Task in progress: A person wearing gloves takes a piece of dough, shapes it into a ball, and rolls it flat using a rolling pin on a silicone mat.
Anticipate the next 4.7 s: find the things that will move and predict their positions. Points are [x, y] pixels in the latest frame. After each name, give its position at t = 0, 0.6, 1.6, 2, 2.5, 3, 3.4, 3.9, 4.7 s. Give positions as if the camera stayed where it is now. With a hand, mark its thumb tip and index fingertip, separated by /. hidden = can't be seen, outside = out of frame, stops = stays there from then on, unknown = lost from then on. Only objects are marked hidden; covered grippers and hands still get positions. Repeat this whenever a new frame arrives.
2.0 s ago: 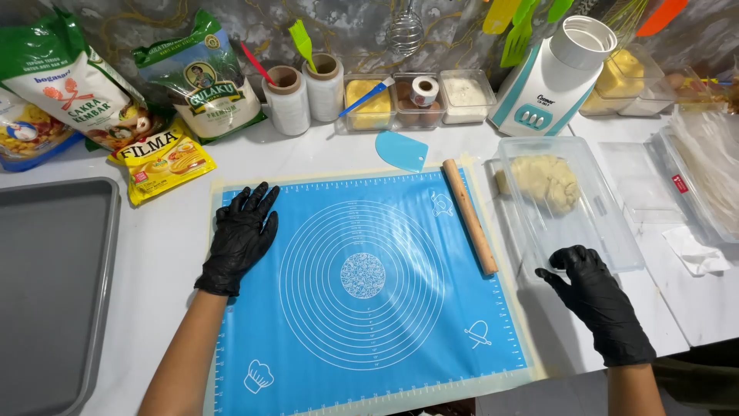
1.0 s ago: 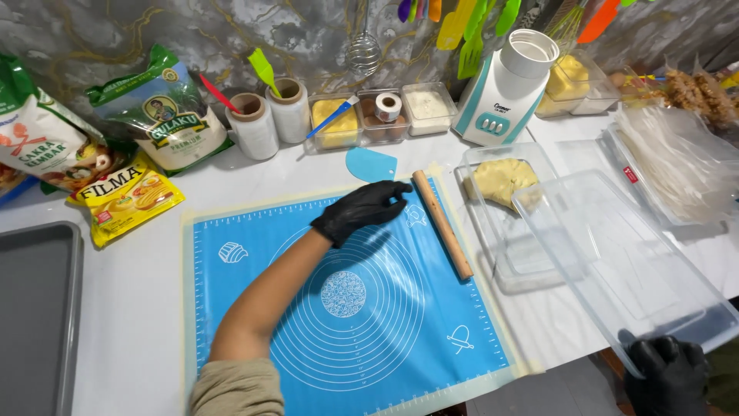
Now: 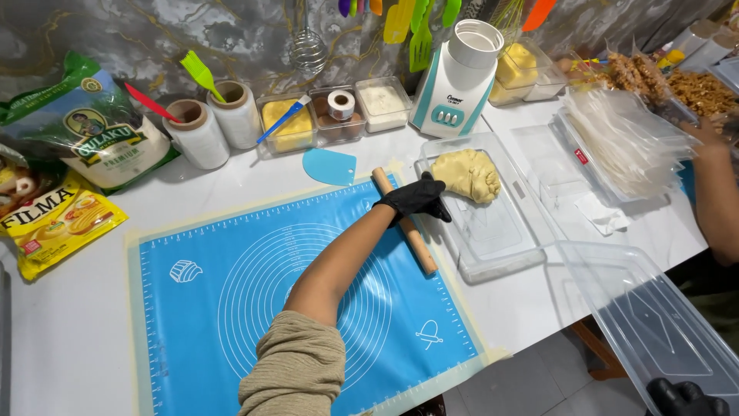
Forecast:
clear plastic lid: [647, 329] [624, 326] [509, 233] [491, 229] stops
large lump of dough: [466, 174] [473, 172] [471, 175] [479, 178] [484, 179] [484, 182] [482, 183] [484, 183] [478, 180]
left hand: [446, 182]/[446, 201] [452, 197]/[438, 190] [447, 207]/[466, 212] [460, 205]/[449, 194] [472, 207]/[505, 160] [489, 199]/[495, 171] [475, 199]/[495, 170] [473, 200]/[491, 169] [480, 208]/[504, 174]
right hand: [681, 124]/[699, 106] [613, 413]/[615, 391] [515, 296]/[523, 276] [535, 281]/[544, 264] [477, 202]/[497, 164] [483, 198]/[488, 174] [484, 215]/[486, 196] [494, 236]/[494, 215] [483, 221]/[511, 213]

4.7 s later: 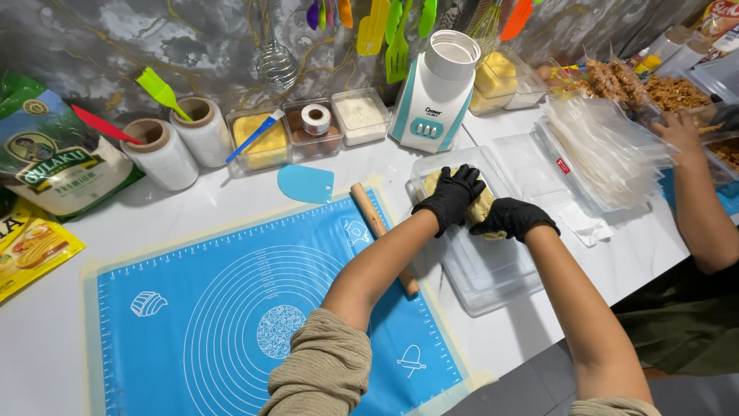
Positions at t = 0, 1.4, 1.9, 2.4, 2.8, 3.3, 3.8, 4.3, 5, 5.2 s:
large lump of dough: [460, 192] [445, 184] [436, 183] [433, 181] [426, 179] [432, 189] stops
small dough ball: [490, 226] [495, 225] [484, 238] [488, 250] [488, 236] [386, 239] [244, 268] [224, 283] [244, 256] [237, 256]
left hand: [463, 218]/[487, 184] [477, 202]/[483, 189] [457, 212]/[472, 186] [455, 211]/[472, 186] [471, 210]/[476, 182] [355, 226]/[361, 225] [251, 268]/[275, 253] [208, 260]/[242, 251] [253, 234]/[256, 216] [215, 250]/[238, 229]
right hand: [465, 235]/[493, 226] [479, 234]/[490, 217] [471, 225]/[475, 212] [478, 229]/[473, 224] [487, 196]/[477, 194] [387, 170]/[380, 207] [231, 307]/[210, 225] [203, 279]/[192, 265] [214, 271]/[195, 240] [216, 244]/[196, 222]

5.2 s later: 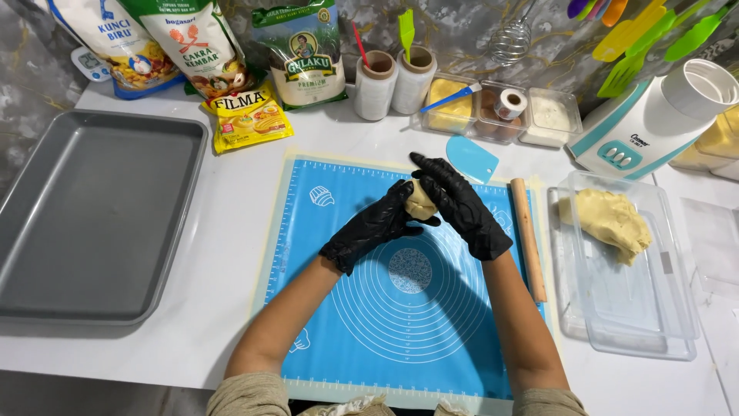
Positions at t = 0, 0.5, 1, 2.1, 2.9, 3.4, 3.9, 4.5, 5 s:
small dough ball: [420, 201] [428, 191] [408, 202] [406, 200] [447, 189] [430, 204] [418, 212] [417, 200] [423, 218]
left hand: [400, 188]/[420, 179] [399, 178]/[429, 187] [426, 218]/[431, 174] [398, 186]/[411, 180] [408, 209]/[425, 190] [449, 242]/[447, 179] [429, 226]/[424, 161] [424, 216]/[408, 161] [428, 219]/[419, 185]
right hand: [422, 183]/[411, 158] [429, 176]/[414, 169] [449, 174]/[440, 150] [422, 196]/[426, 155] [447, 174]/[445, 152] [433, 193]/[425, 187] [404, 199]/[398, 191] [431, 180]/[404, 177] [441, 179]/[417, 171]

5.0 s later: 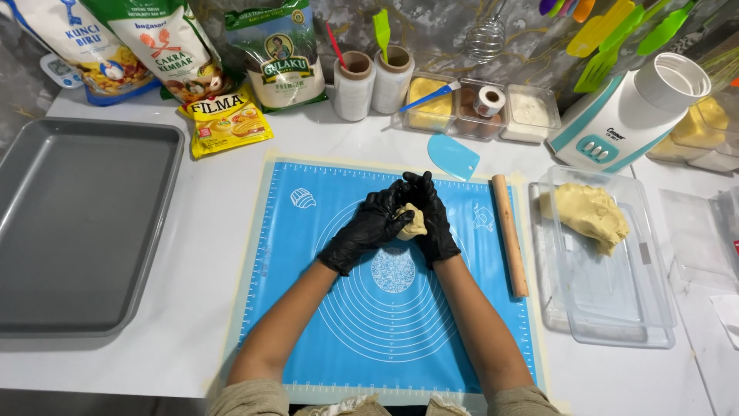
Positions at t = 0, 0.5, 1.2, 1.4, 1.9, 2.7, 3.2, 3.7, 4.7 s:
small dough ball: [410, 222] [402, 228] [402, 198] [399, 201] [402, 205] [423, 201] [425, 195] [422, 195] [397, 213]
left hand: [415, 223]/[405, 189] [416, 218]/[412, 203] [388, 203]/[392, 192] [393, 206]/[393, 195] [379, 200]/[390, 190] [372, 183]/[389, 186] [367, 178]/[384, 182] [368, 175]/[385, 181] [390, 189]/[407, 191]
right hand: [427, 182]/[402, 175] [439, 179]/[420, 168] [407, 187]/[402, 178] [403, 191]/[397, 186] [394, 197]/[396, 186] [433, 183]/[415, 177] [441, 175]/[420, 169] [452, 175]/[416, 167] [375, 185]/[371, 153]

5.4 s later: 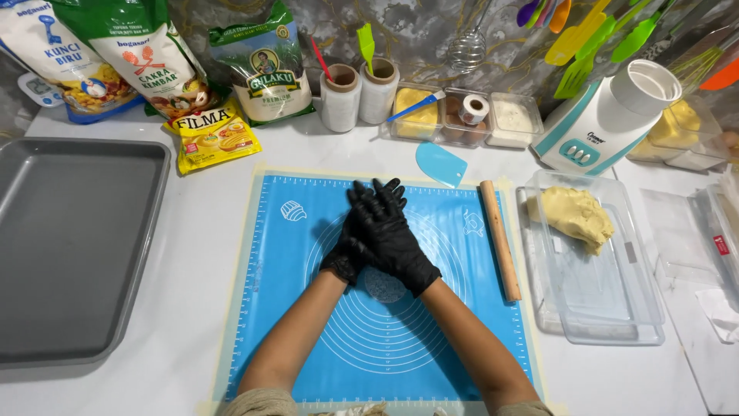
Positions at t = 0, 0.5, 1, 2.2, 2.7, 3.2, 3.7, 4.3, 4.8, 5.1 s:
small dough ball: hidden hidden hidden [390, 216] [397, 222] [396, 217] [401, 206] [405, 215] [381, 211] [375, 218]
left hand: [347, 220]/[359, 199] [404, 223]/[396, 174] [350, 179]/[386, 170] [393, 196]/[404, 193] [389, 196]/[412, 200] [381, 189]/[399, 197] [389, 189]/[397, 184] [413, 220]/[409, 211] [393, 214]/[397, 196] [394, 203]/[392, 195]
right hand: [344, 236]/[344, 192] [356, 247]/[359, 205] [341, 259]/[353, 196] [419, 221]/[420, 187] [403, 221]/[396, 205] [400, 211]/[390, 197] [404, 203]/[398, 188] [421, 197]/[412, 199] [381, 231]/[388, 182] [363, 249]/[377, 182]

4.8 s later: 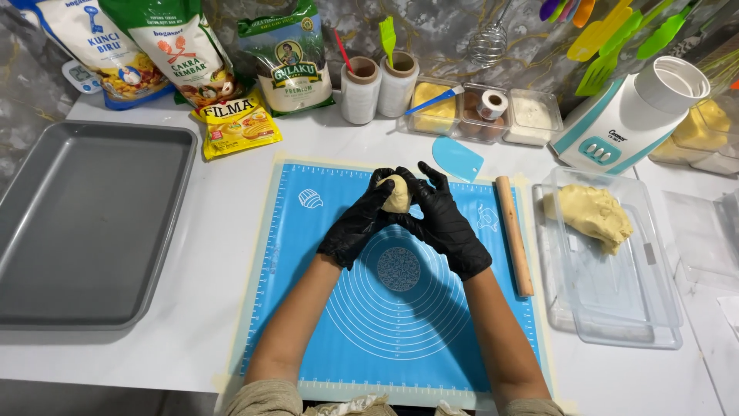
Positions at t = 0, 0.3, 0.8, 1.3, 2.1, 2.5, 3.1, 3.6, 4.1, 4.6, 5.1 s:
small dough ball: [395, 194] [389, 201] [390, 210] [395, 199] [405, 207] [397, 248] [398, 256] [398, 262] [395, 252] stops
wooden rolling pin: [514, 236] [514, 236] [514, 236] [514, 236] [514, 236] [514, 236] [512, 233] [521, 231] [470, 234] [401, 238] [397, 232]
left hand: [407, 195]/[412, 179] [409, 185]/[407, 179] [414, 186]/[415, 174] [413, 188]/[418, 169] [401, 209]/[412, 184] [370, 252]/[382, 221] [429, 251]/[433, 226] [442, 228]/[449, 196] [387, 171]/[392, 137] [396, 229]/[400, 205] [400, 212]/[394, 183]
right hand: [394, 214]/[403, 165] [376, 231]/[392, 164] [377, 229]/[382, 184] [393, 221]/[394, 179] [395, 229]/[399, 184] [396, 278]/[393, 221] [499, 245]/[512, 211] [506, 257]/[520, 229] [466, 250]/[466, 219] [414, 247]/[404, 222] [409, 235]/[393, 217]

